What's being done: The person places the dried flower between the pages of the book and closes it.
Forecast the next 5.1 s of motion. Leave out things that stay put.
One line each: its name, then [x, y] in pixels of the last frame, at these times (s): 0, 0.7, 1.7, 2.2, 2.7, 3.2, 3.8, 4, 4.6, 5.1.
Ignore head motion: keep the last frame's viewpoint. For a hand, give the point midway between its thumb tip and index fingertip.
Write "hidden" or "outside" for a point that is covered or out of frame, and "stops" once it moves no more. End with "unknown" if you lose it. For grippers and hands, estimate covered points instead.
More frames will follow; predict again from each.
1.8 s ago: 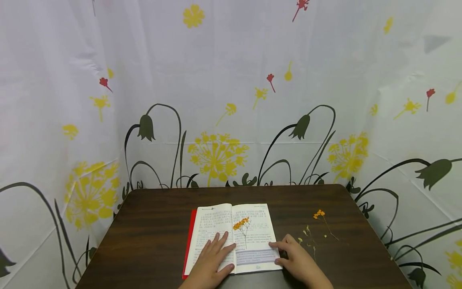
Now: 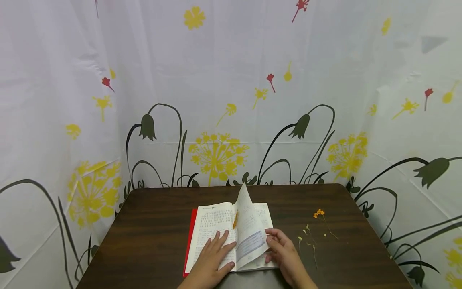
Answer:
left hand: [227, 251] [217, 242] [195, 238] [230, 253] [230, 254] stops
right hand: [255, 233] [234, 252] [223, 272] [226, 273] [228, 272] [248, 258] [306, 207] [319, 207] [322, 226] [320, 232]

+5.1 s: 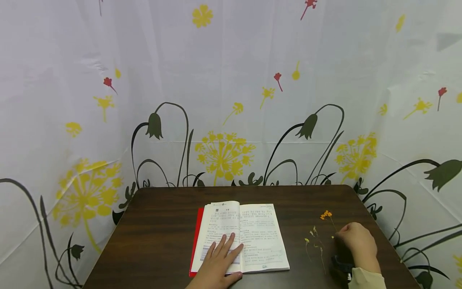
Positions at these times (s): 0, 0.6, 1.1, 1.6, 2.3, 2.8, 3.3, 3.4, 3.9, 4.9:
orange dried flower with thin stem: [328, 218] [329, 218] [330, 218] [334, 217] [333, 205] [317, 202] [283, 202] [276, 204] [252, 227] [250, 227]
right hand: [328, 234] [327, 236] [326, 236] [326, 234] [327, 219] [312, 212] [281, 214] [274, 217] [247, 244] [251, 249]

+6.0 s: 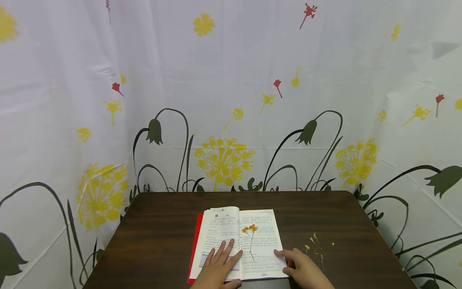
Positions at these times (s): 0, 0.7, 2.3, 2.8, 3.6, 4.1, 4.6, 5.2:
left hand: [236, 263] [236, 263] [233, 261] [222, 251] [232, 252] [234, 258] [236, 261] [237, 262]
right hand: [268, 260] [265, 257] [242, 251] [232, 272] [230, 281] [231, 281] [240, 287] [301, 244]

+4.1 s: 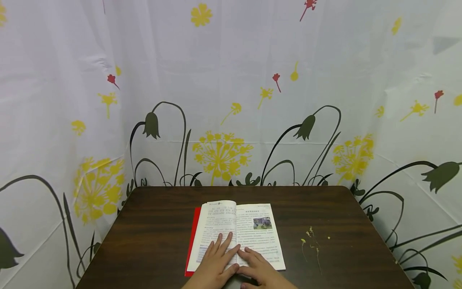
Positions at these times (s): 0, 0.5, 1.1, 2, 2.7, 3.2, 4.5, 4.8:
small pale single-head dried flower: [303, 244] [303, 244] [303, 244] [293, 246] [293, 244] [293, 245] [250, 236] [246, 234]
right hand: [227, 275] [237, 280] [297, 238] [292, 249] [293, 251] [292, 250] [247, 239] [242, 239]

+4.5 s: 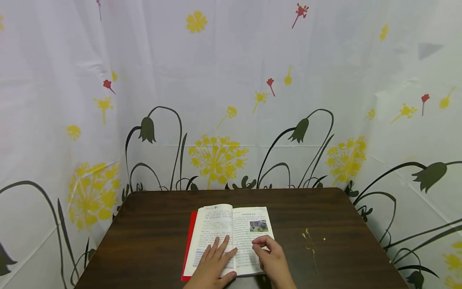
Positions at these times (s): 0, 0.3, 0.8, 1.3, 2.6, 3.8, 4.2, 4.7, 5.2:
small pale single-head dried flower: [246, 238] [243, 236] [238, 241] [236, 242] [236, 242] [236, 242] hidden hidden hidden
right hand: [244, 242] [238, 241] [238, 241] [248, 249] [255, 250] unknown

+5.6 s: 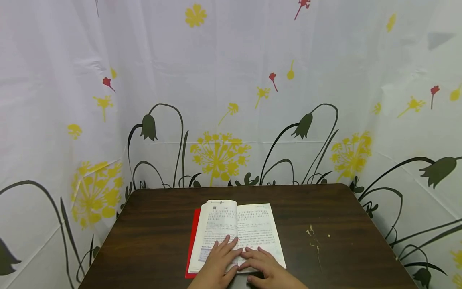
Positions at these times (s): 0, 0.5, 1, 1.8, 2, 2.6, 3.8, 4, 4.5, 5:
dried sprig with pale buds: [311, 232] [311, 232] [311, 232] [311, 232] [311, 232] [309, 233] [306, 235] [297, 237] [260, 234] [258, 240]
right hand: [234, 270] [280, 234] [316, 223] [305, 239] [305, 239] [305, 242] [300, 239] [290, 240] [255, 237] [261, 246]

